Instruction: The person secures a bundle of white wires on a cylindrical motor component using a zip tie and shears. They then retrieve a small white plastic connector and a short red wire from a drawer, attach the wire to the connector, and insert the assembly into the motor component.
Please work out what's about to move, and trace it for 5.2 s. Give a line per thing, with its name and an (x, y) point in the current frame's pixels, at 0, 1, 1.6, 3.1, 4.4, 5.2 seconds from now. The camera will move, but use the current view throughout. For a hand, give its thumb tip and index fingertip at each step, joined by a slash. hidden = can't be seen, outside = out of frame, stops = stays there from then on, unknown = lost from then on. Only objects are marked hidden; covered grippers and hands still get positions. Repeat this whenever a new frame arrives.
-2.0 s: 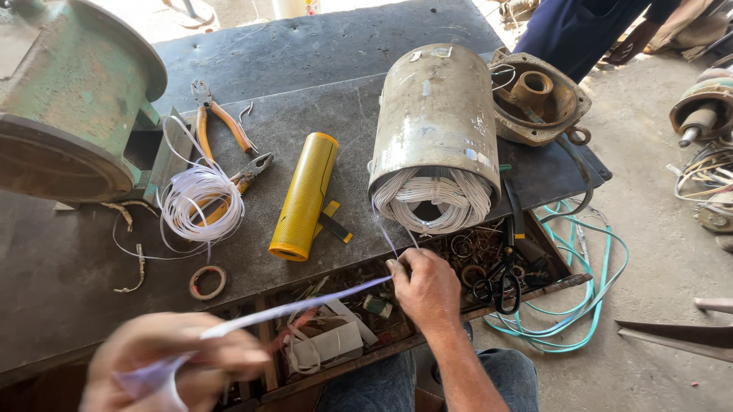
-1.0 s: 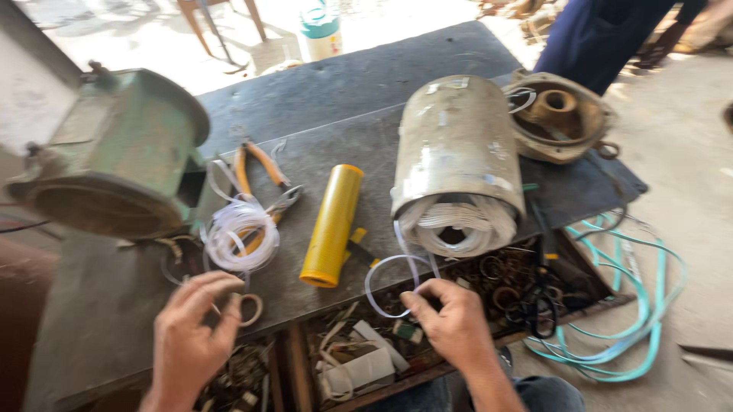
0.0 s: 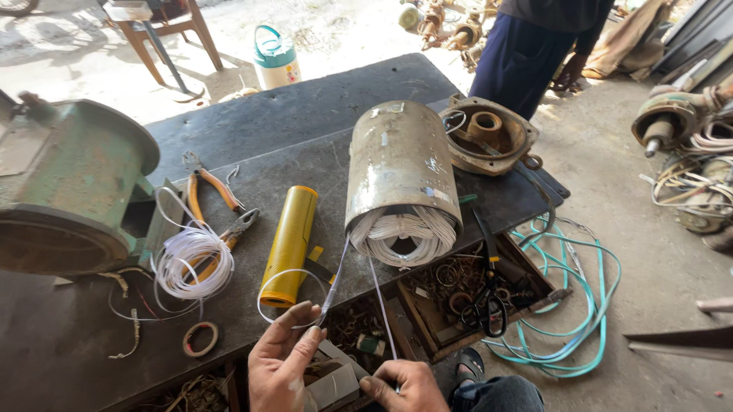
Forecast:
white plastic tie strip: (329, 300) (347, 297) (354, 295) (358, 290) (370, 289) (361, 279)
left hand: (314, 332)/(311, 306) (358, 374)/(370, 361) (353, 363)/(369, 352) (361, 304)/(367, 314) (371, 301)/(374, 302) (347, 242)/(348, 236)
right hand: (363, 376)/(376, 388) (365, 309)/(360, 297) (411, 257)/(419, 258) (398, 246)/(406, 253) (382, 245)/(383, 246) (386, 243)/(377, 244)

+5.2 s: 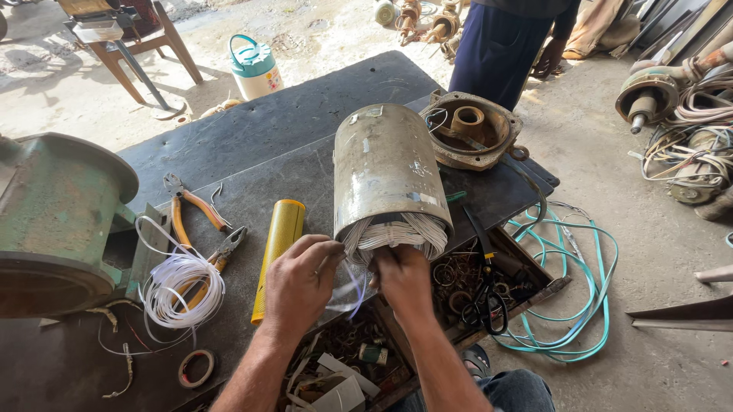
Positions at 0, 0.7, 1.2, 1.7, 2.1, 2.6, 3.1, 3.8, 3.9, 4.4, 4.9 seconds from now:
white plastic tie strip: (357, 288) (347, 278) (344, 292) (351, 296) (363, 289) (366, 295) (363, 292) (356, 280) (357, 277) (348, 272) (351, 267)
left hand: (340, 253)/(340, 247) (328, 281)/(328, 276) (349, 372)/(344, 371) unknown
right hand: (380, 249)/(371, 250) (362, 283)/(358, 285) (381, 285)/(371, 284) (367, 287)/(360, 296) (373, 282)/(368, 289) (373, 286)/(369, 289) (370, 280)/(366, 283) (364, 278)/(358, 282) (364, 279)/(360, 283) (373, 283)/(369, 286) (382, 307)/(380, 312)

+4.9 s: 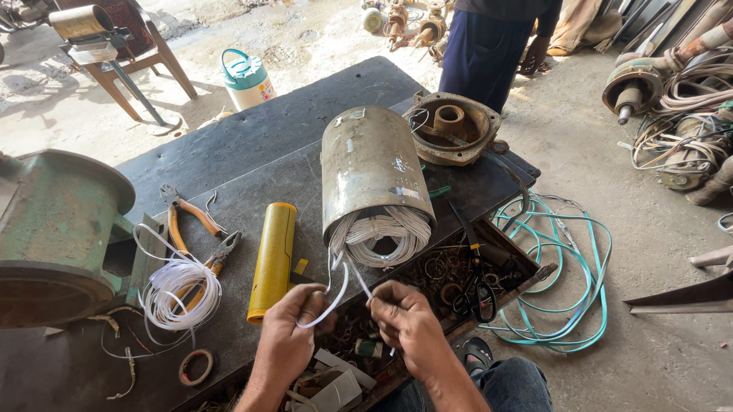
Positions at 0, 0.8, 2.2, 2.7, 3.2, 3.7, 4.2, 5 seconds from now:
white plastic tie strip: (345, 265) (332, 271) (346, 280) (358, 255) (338, 254) (351, 254) (357, 273) (360, 271)
left hand: (321, 298)/(329, 295) (340, 300)/(344, 303) (329, 296)/(346, 318) (341, 253)/(334, 275) (335, 251)/(332, 274) (331, 271)/(333, 267) (337, 279)/(332, 280) (351, 299)/(364, 282)
right hand: (376, 303)/(374, 308) (396, 291)/(389, 297) (348, 256)/(380, 262) (358, 269)/(356, 276) (352, 279)/(343, 289) (371, 284)/(376, 271) (370, 309)/(367, 314) (366, 321)/(363, 316)

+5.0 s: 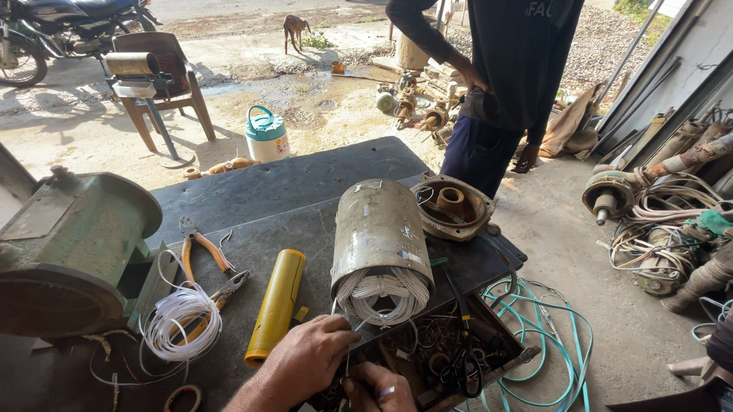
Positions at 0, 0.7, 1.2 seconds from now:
left hand: (342, 355)/(356, 339) (340, 357)/(344, 347) (334, 328)/(325, 324)
right hand: (350, 382)/(348, 377) (348, 344)/(343, 318) (360, 342)/(354, 320)

